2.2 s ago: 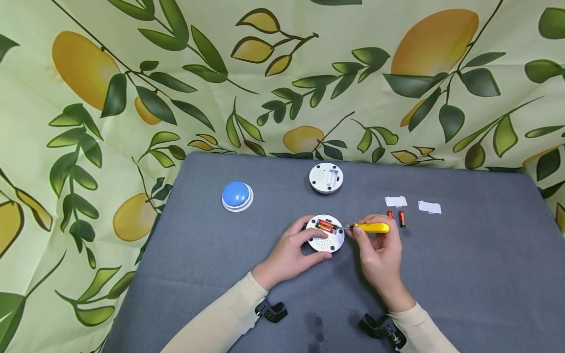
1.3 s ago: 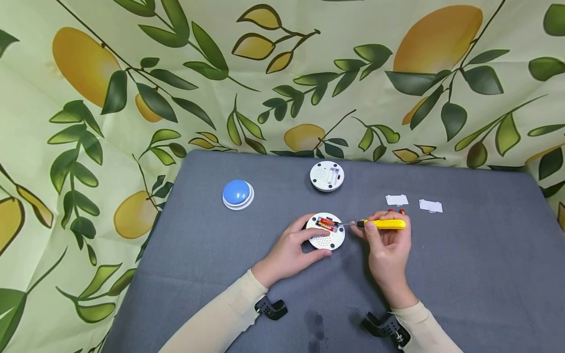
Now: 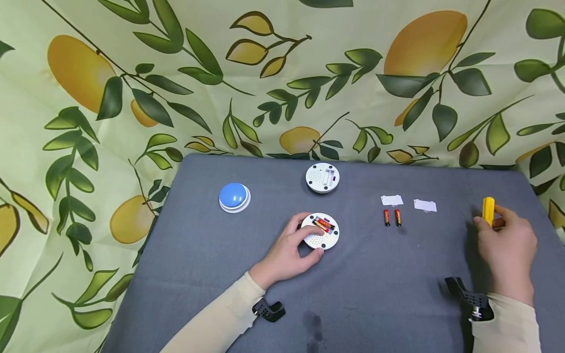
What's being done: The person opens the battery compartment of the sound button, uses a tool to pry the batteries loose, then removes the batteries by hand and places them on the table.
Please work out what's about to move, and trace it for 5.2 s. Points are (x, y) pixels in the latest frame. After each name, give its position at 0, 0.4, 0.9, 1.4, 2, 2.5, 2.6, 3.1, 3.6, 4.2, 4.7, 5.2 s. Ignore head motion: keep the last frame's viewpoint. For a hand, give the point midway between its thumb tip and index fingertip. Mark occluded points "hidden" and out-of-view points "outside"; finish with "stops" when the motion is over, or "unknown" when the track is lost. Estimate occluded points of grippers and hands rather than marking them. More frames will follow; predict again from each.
yellow-handled screwdriver: (487, 216) (496, 231) (495, 241) stops
red and black battery: (325, 224) (325, 224) (325, 224) (325, 224) (327, 232) (328, 232) (329, 232) (330, 233) (351, 217) (404, 198) (411, 209) (418, 217)
right hand: (499, 214) (511, 231) (451, 197) (342, 229) (332, 238) (333, 237) (333, 236) (335, 237) (356, 217) (412, 198) (430, 220) (424, 226)

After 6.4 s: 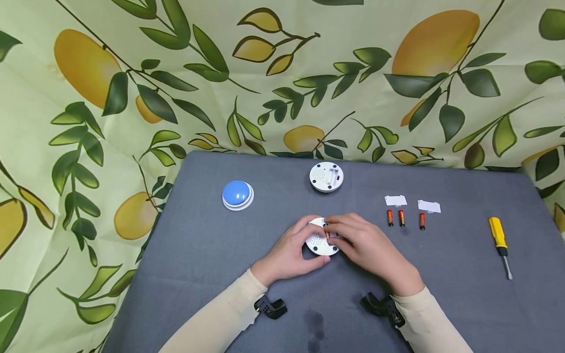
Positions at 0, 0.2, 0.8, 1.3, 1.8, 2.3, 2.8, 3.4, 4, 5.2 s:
red and black battery: (327, 233) (326, 233) (329, 229) (331, 228) (349, 220) (397, 211) (433, 217) (434, 223) stops
right hand: (331, 237) (330, 238) (332, 233) (334, 232) (352, 225) (401, 215) (438, 219) (441, 225) (443, 225) (335, 248)

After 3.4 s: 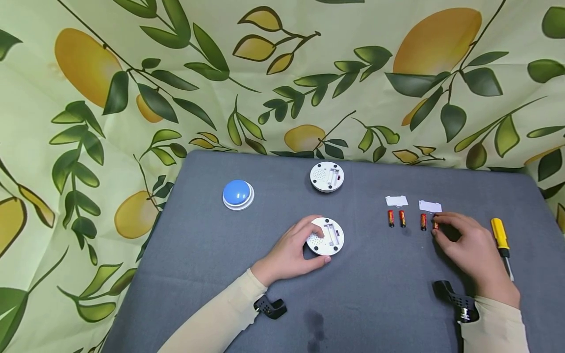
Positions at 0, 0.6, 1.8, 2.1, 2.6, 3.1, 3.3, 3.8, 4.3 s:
white round sound button: (325, 236) (325, 236) (324, 235) (320, 232) (297, 208) (283, 184) (283, 180) stops
left hand: (328, 252) (328, 251) (325, 251) (323, 241) (301, 217) (288, 191) (286, 186) (274, 183) (238, 195)
right hand: (442, 226) (444, 225) (335, 248) (330, 243) (307, 215) (292, 189) (290, 185) (284, 184) (246, 197)

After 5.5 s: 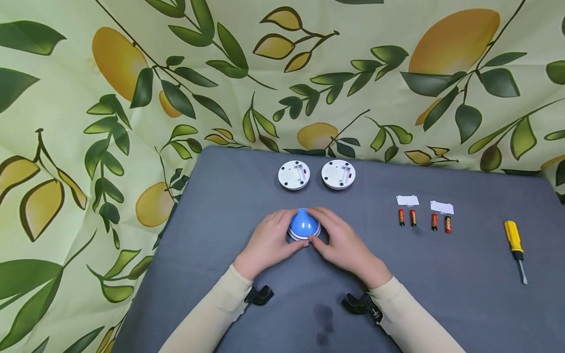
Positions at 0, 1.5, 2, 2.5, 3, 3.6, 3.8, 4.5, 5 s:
blue-topped sound button: (304, 226) (345, 234) (347, 232) (349, 236) (350, 235) (347, 236) stops
white battery cover: hidden hidden hidden (356, 238) (356, 239) (357, 239) (357, 239) (343, 243) (342, 243)
left hand: (306, 228) (347, 237) (342, 227) (342, 225) (341, 230) (349, 236) (348, 239) (345, 239) (345, 242)
right hand: (311, 225) (351, 241) (359, 233) (360, 229) (362, 235) (355, 236) (355, 237) (348, 248) (346, 253)

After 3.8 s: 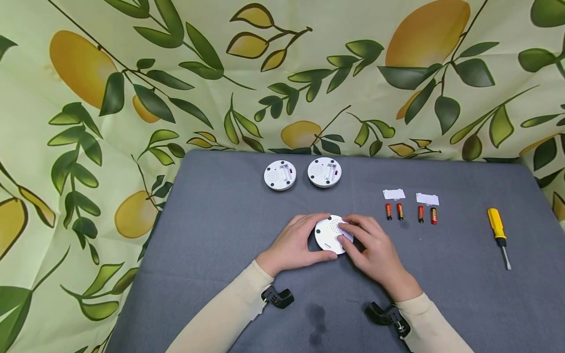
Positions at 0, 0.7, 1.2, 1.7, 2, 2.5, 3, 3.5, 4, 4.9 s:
yellow-handled screwdriver: (500, 234) (500, 234) (500, 234) (500, 234) (500, 234) (500, 234) (500, 234) (500, 234) (500, 234) (494, 215)
white battery cover: (344, 236) (331, 241) (329, 242) (328, 242) (326, 241) (328, 238) (333, 230) (376, 219) (405, 231) (415, 233)
right hand: (342, 235) (335, 247) (333, 251) (331, 251) (330, 251) (332, 249) (347, 240) (382, 227) (411, 237) (491, 225)

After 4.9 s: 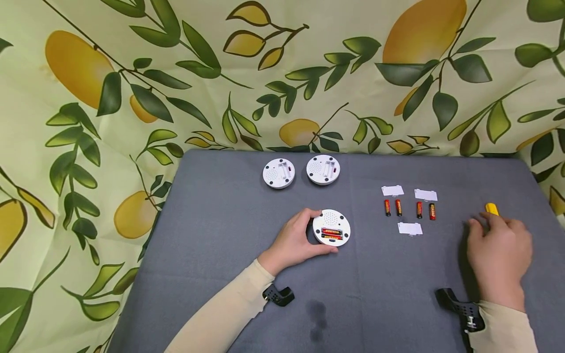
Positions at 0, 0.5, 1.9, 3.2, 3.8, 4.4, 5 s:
yellow-handled screwdriver: (492, 211) (487, 219) (372, 219) (378, 225) (380, 224) stops
right hand: (488, 220) (502, 228) (374, 221) (376, 223) (380, 222) (382, 223) (383, 226)

